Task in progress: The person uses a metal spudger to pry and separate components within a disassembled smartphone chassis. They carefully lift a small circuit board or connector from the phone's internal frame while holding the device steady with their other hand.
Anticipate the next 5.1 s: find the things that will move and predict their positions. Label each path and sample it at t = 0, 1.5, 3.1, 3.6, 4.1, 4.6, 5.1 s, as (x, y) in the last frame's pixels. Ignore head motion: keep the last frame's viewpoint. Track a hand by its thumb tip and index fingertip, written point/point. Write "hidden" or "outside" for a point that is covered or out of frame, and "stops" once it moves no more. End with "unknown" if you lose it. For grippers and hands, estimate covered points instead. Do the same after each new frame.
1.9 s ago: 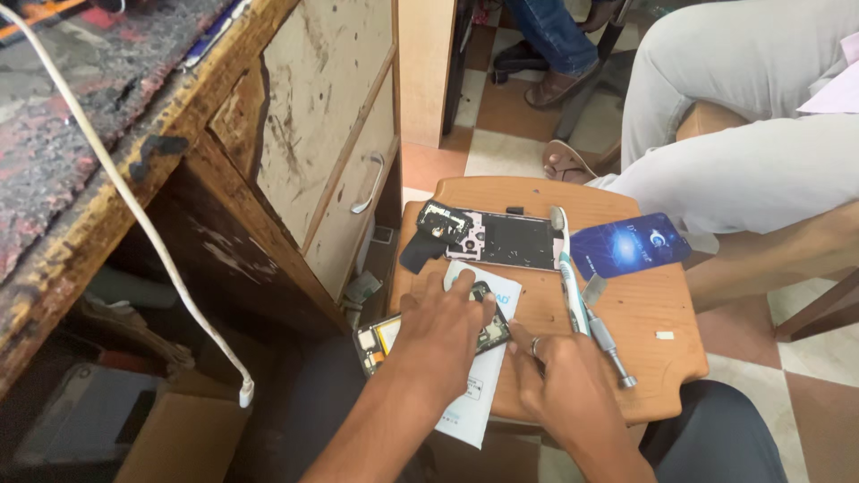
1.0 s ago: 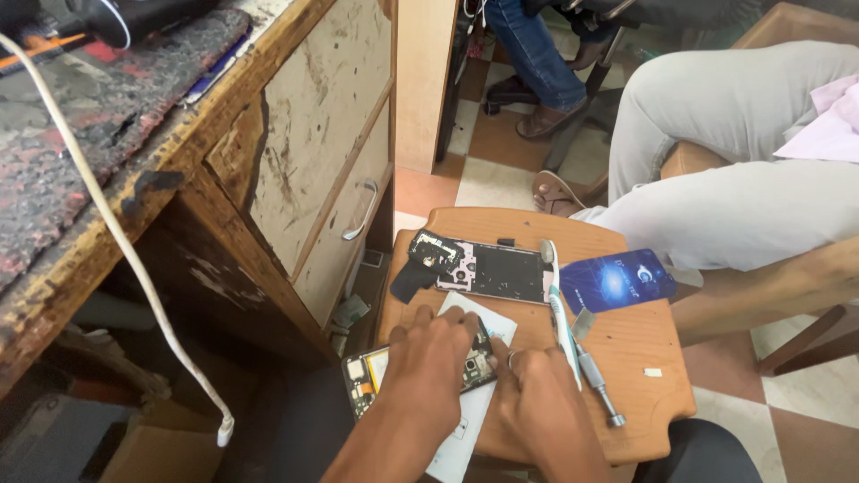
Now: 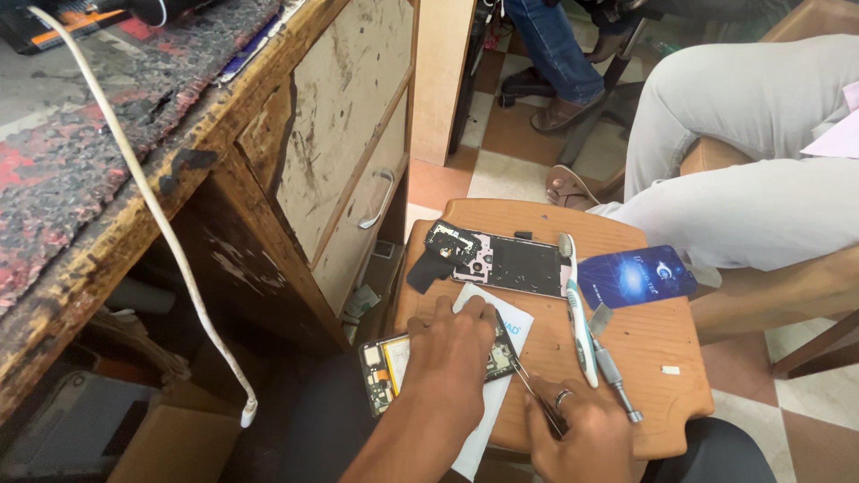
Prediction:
opened smartphone chassis with battery: (438, 362) (440, 360) (437, 376) (436, 364) (434, 353) (446, 354) (453, 354)
flat metal spudger: (536, 394) (532, 378) (534, 389) (532, 391) (531, 393) (530, 395) (546, 414)
white paper packet with blue logo: (467, 378) (483, 384) (554, 379) (589, 340) stops
left hand: (456, 391)/(479, 313) (455, 392)/(482, 317) (508, 390)/(518, 363) (479, 384)/(474, 387) (494, 394)/(492, 390) (487, 402)/(495, 314) (486, 401)/(495, 324)
right hand: (532, 400)/(534, 377) (536, 387)/(548, 396) (539, 397)/(528, 386) unknown

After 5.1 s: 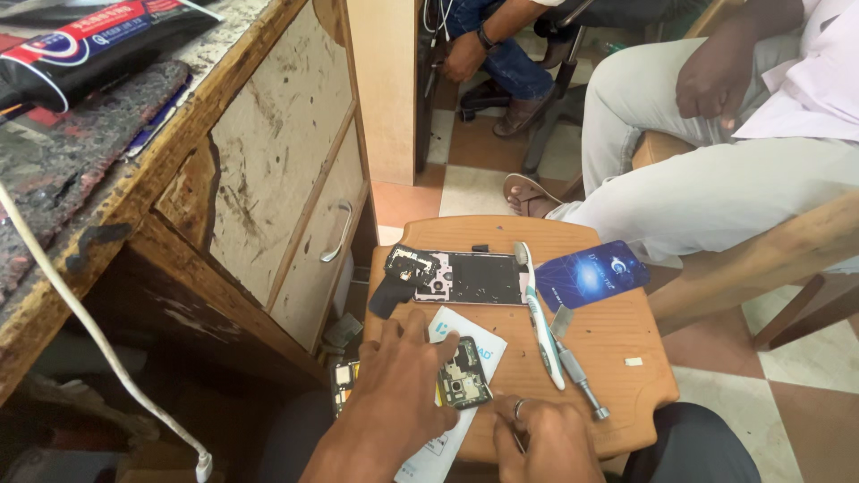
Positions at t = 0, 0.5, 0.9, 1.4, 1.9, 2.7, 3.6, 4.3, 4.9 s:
opened smartphone chassis with battery: (411, 381) (717, 400) (739, 431) (420, 372) (409, 378) (404, 385) (406, 390) (406, 387) (413, 389)
left hand: (446, 425)/(450, 344) (502, 412)/(498, 364) (495, 412)/(493, 358) (468, 403)/(460, 342) (456, 412)/(450, 340) (451, 414)/(445, 347) (454, 417)/(447, 344) (451, 405)/(449, 355) (446, 408)/(454, 377)
right hand: (496, 421)/(495, 402) (635, 439)/(640, 437) (662, 458)/(666, 447) (500, 383)/(502, 382) (490, 377)/(502, 396) (481, 379)/(498, 398) (487, 385)/(499, 398) (483, 375)/(502, 399) (484, 366)/(508, 393)

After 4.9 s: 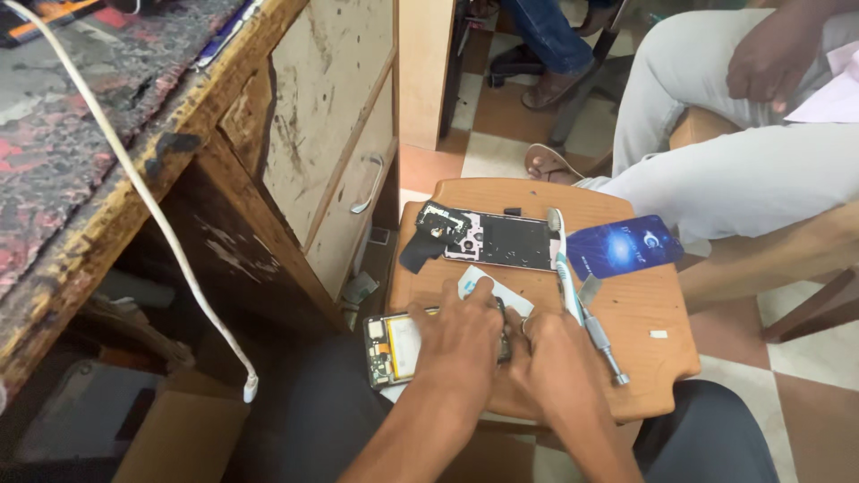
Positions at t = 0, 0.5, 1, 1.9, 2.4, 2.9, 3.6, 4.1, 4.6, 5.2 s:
flat metal spudger: hidden hidden hidden hidden hidden hidden hidden (522, 330) (525, 345) (528, 356)
right hand: (510, 327)/(532, 355) (508, 331)/(526, 353) (509, 339)/(527, 362) (506, 328)/(524, 350) (504, 319)/(523, 338) (507, 325)/(525, 346) (505, 327)/(527, 353) (514, 333)/(523, 326) (516, 345)/(525, 332) (517, 346)/(513, 316)

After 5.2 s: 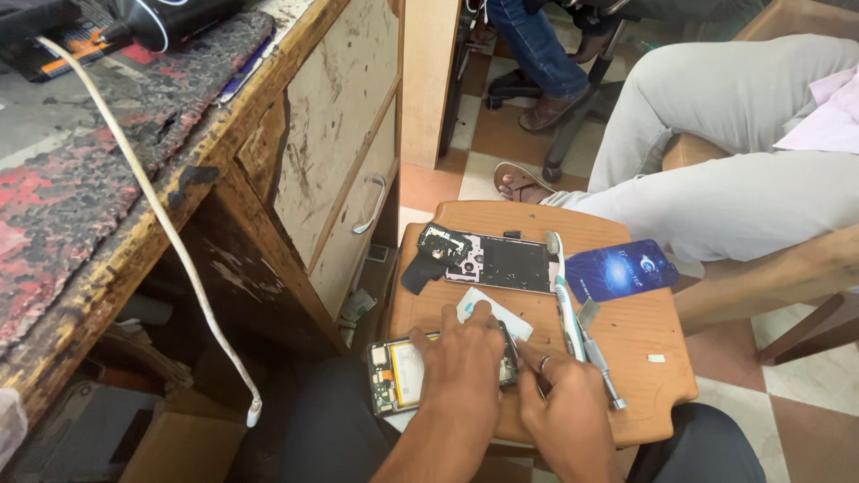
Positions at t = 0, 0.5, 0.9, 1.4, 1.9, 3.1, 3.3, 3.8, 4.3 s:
left hand: (486, 397)/(486, 357) (486, 398)/(486, 353) (484, 390)/(485, 346) (485, 386)/(483, 344) (482, 381)/(486, 352) (483, 381)/(490, 352) (481, 376)/(486, 351) (480, 388)/(485, 353) (483, 400)/(485, 351)
right hand: (522, 367)/(519, 337) (517, 375)/(514, 345) (520, 370)/(526, 371) (522, 370)/(521, 378) (519, 359)/(521, 365) (520, 348)/(531, 362) (518, 351)/(531, 367) (520, 353)/(523, 349) (525, 363)/(520, 344)

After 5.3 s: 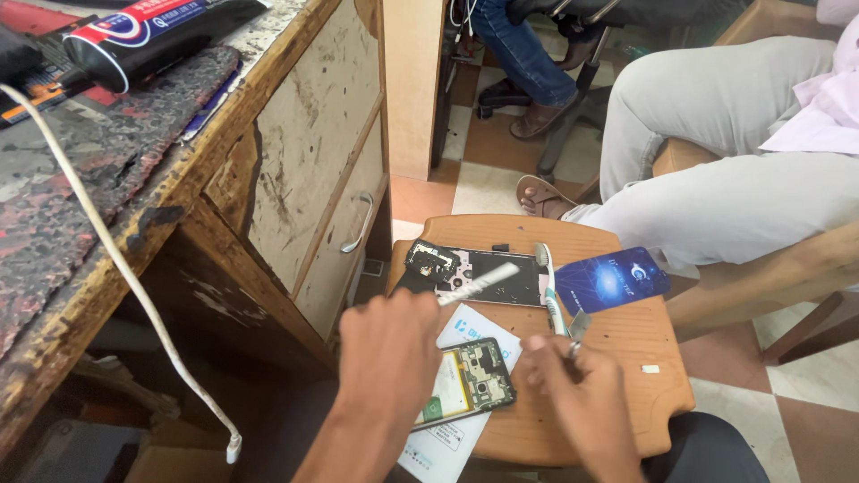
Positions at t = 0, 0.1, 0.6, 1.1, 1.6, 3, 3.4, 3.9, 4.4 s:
flat metal spudger: (475, 284) (462, 283) (463, 320) (464, 321) (479, 334) (487, 346) (490, 344) stops
left hand: (423, 338)/(423, 335) (427, 346)/(421, 331) (450, 380)/(440, 352) (440, 359)/(444, 354) (453, 372)/(461, 368) stops
right hand: (533, 346)/(525, 356) (509, 358)/(514, 357) (499, 357)/(507, 362) (511, 358)/(513, 364) (528, 353)/(532, 361) (503, 352)/(514, 364) (509, 348)/(517, 360) (541, 335)/(527, 355) (544, 389)/(543, 355)

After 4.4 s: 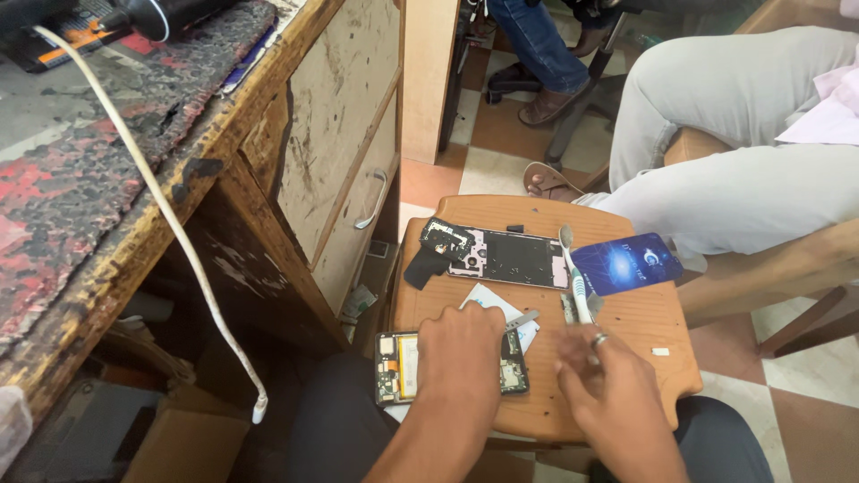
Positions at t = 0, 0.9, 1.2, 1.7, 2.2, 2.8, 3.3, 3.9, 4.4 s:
flat metal spudger: (511, 325) (592, 340) (554, 390) (538, 384) (535, 380) (532, 378) (531, 375) (528, 368) (530, 377)
left hand: (472, 354)/(483, 344) (461, 377)/(465, 329) (464, 387)/(464, 325) (482, 390)/(479, 339) (470, 385)/(476, 348) (470, 395)/(479, 352) (472, 363)/(478, 345) stops
right hand: (559, 369)/(560, 337) (613, 383)/(597, 370) (577, 414)/(577, 386) (549, 425)/(552, 385) (546, 426)/(547, 386) (546, 427)/(543, 383) (550, 434)/(541, 380) stops

